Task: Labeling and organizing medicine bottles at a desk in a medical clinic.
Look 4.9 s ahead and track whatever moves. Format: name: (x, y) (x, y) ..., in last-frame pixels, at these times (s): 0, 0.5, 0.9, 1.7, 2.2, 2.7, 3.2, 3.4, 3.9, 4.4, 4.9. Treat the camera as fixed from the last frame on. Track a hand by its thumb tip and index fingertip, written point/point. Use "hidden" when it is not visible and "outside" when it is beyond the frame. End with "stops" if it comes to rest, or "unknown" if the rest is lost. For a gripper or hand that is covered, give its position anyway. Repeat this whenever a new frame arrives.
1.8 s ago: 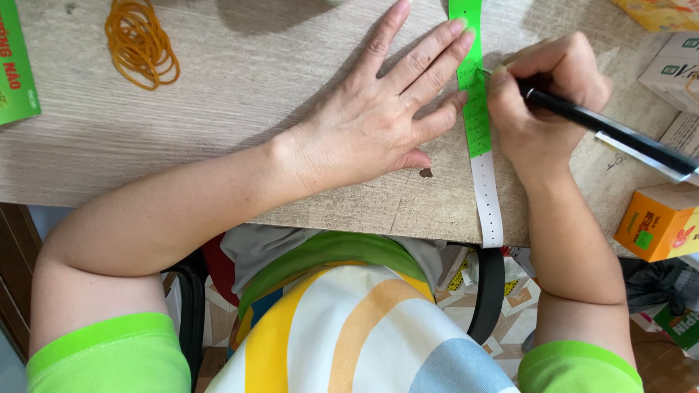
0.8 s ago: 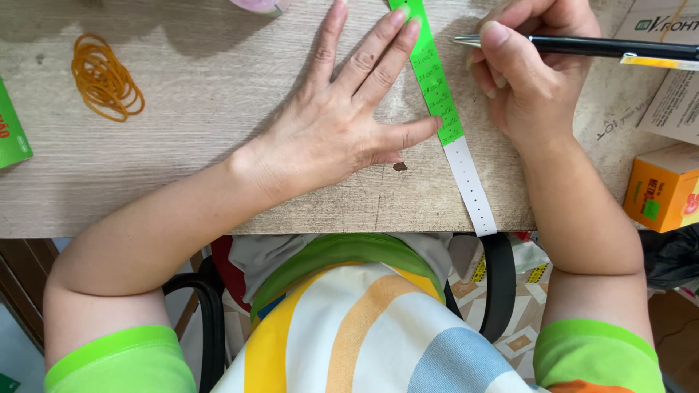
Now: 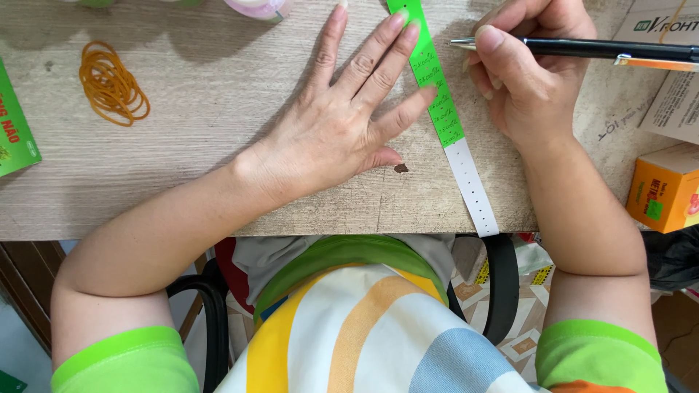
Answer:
black ballpoint pen: (581, 47) (576, 69) (537, 111) (527, 113) (527, 111) (531, 112) (543, 106) (548, 105) (549, 103) (551, 101) (574, 84)
strip of green labels on white backing: (442, 109) (434, 113) (436, 124) stops
left hand: (392, 162)/(422, 93) (390, 161)/(406, 108) (388, 167)/(415, 104) (384, 165)/(399, 100) (388, 168)/(397, 102) (384, 167)/(398, 102) (386, 167)/(397, 104) (388, 166)/(396, 104) (388, 166)/(396, 104) (390, 168)/(394, 107) (389, 169)/(409, 107)
right hand: (491, 33)/(503, 37) (471, 48)/(495, 47) (432, 78)/(459, 76) (427, 76)/(456, 82) (431, 75)/(456, 81) (435, 75)/(460, 84) (446, 72)/(467, 81) (451, 67)/(474, 79) (453, 66)/(472, 76) (457, 69)/(473, 77) (481, 44)/(504, 50)

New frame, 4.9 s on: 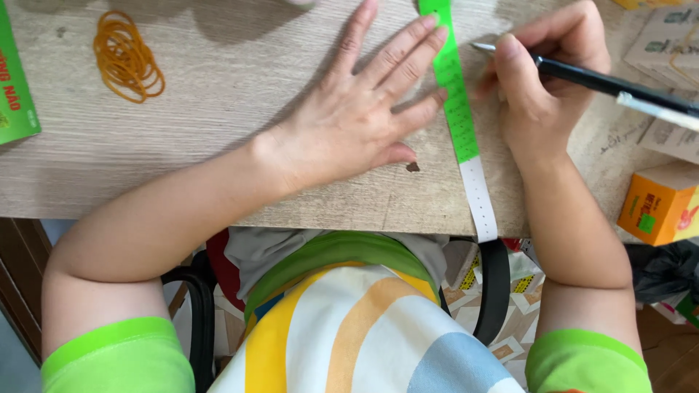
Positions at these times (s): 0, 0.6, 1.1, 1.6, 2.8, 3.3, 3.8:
black ballpoint pen: (595, 81) outside outside outside hidden hidden (619, 223)
strip of green labels on white backing: (459, 118) (459, 118) (459, 118) (459, 118) (438, 117) (436, 116) (460, 74)
left hand: (404, 159)/(429, 97) outside/(505, 392) outside (468, 202)/(500, 183) (414, 14)/outside (421, 22)/(436, 0) (418, 20)/(435, 2)
right hand: (506, 38)/(528, 45) (517, 27)/(513, 40) (545, 18)/(539, 27) (525, 22)/(528, 34) (614, 16)/outside (558, 36)/(553, 15) (512, 13)/(521, 2)

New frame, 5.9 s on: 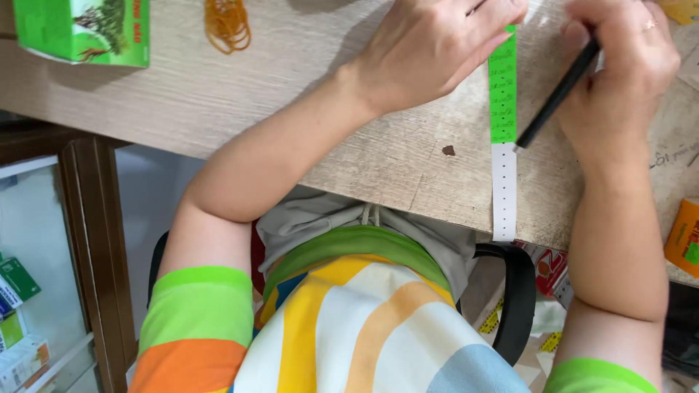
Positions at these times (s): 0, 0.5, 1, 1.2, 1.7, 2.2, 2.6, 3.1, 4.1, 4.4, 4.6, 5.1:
black ballpoint pen: (573, 74) (571, 111) stops
strip of green labels on white backing: (503, 109) (510, 112) (515, 115) (543, 109) (533, 94) (529, 102) (520, 109) (452, 164) stops
pink medicine bottle with white cap: hidden hidden hidden hidden hidden hidden hidden hidden (505, 81) (511, 79) (516, 74) (523, 68)
small green sticker: hidden hidden hidden hidden hidden (527, 59) (537, 60) (610, 41) (568, 72) (576, 69) (579, 68) (583, 78)
right hand: (592, 45)/(585, 42) (607, 55)/(601, 55) (531, 96)/(540, 99) (565, 57)/(558, 73) (562, 82)/(565, 57) (551, 90)/(545, 71) (576, 91)/(568, 80) (639, 56)/(625, 62) (588, 78)/(590, 71) (588, 71)/(596, 72) (593, 72)/(599, 72) (589, 86)/(600, 84)

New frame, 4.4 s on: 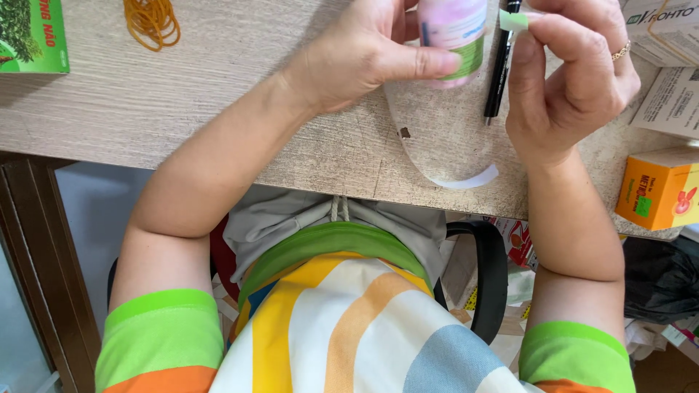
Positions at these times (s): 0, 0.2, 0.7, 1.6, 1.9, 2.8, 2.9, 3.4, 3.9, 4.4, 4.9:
pink medicine bottle with white cap: (453, 38) (456, 31) (463, 25) (449, 16) (462, 18) (459, 22) (459, 23) (461, 26) (466, 29) (437, 13) (246, 15)
small green sticker: (513, 21) (516, 19) (521, 30) (526, 22) (524, 20) (501, 32) (501, 31) (482, 29) (477, 42) hidden hidden
left hand: (452, 67)/(463, 27) (461, 54)/(454, 38) (455, 83)/(459, 16) (477, 67)/outside (470, 57)/outside (466, 75)/(447, 2) (466, 73)/outside (468, 77)/outside (450, 45)/(465, 10) (458, 35)/(441, 23) (288, 38)/outside
right hand: (525, 22)/(533, 21) (529, 22)/(535, 20) (528, 37)/(537, 33) (528, 31)/(542, 31) (524, 29)/(536, 29) (513, 39)/(505, 33) (512, 38)/(506, 31) (491, 55)/(499, 33) (513, 43)/(509, 29) (519, 46)/(513, 41) (431, 72)/(430, 57)

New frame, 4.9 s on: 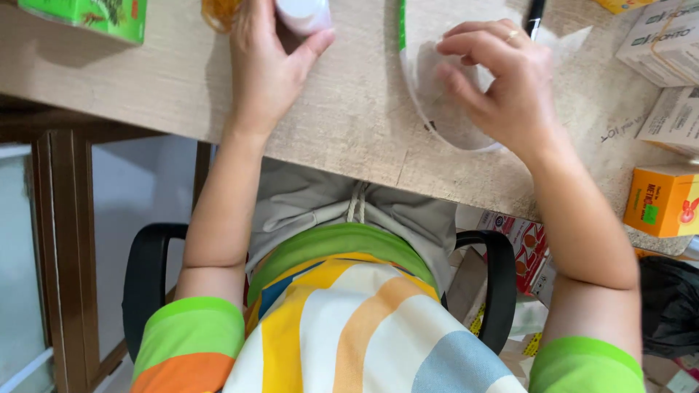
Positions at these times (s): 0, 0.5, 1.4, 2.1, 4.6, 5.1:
strip of green labels on white backing: (408, 76) (397, 61) (402, 55) (402, 64) (408, 70) (408, 70)
left hand: (333, 37)/outside (355, 38)/outside (400, 63)/(396, 29) (399, 70)/(395, 42) unknown
right hand: (450, 66)/(449, 53) (399, 78)/(413, 48) (413, 62)/(419, 52) (411, 72)/(415, 62) (511, 2)/outside outside

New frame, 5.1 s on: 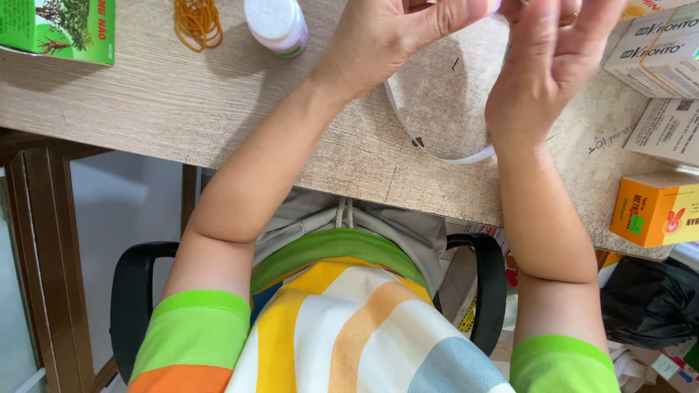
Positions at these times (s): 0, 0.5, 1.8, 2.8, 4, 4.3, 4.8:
pink medicine bottle with white cap: (486, 5) (473, 9) (460, 9) (473, 15) (363, 1) outside (307, 45)
small green sticker: hidden (507, 6) (489, 9) hidden hidden hidden (332, 67)
left hand: (469, 8)/(473, 14) (473, 34)/(474, 20) (475, 27)/(469, 24) (457, 6)/(466, 15) unknown
right hand: (537, 5)/outside (535, 8)/outside (518, 1)/(509, 2) outside outside outside (406, 95)/(430, 54)

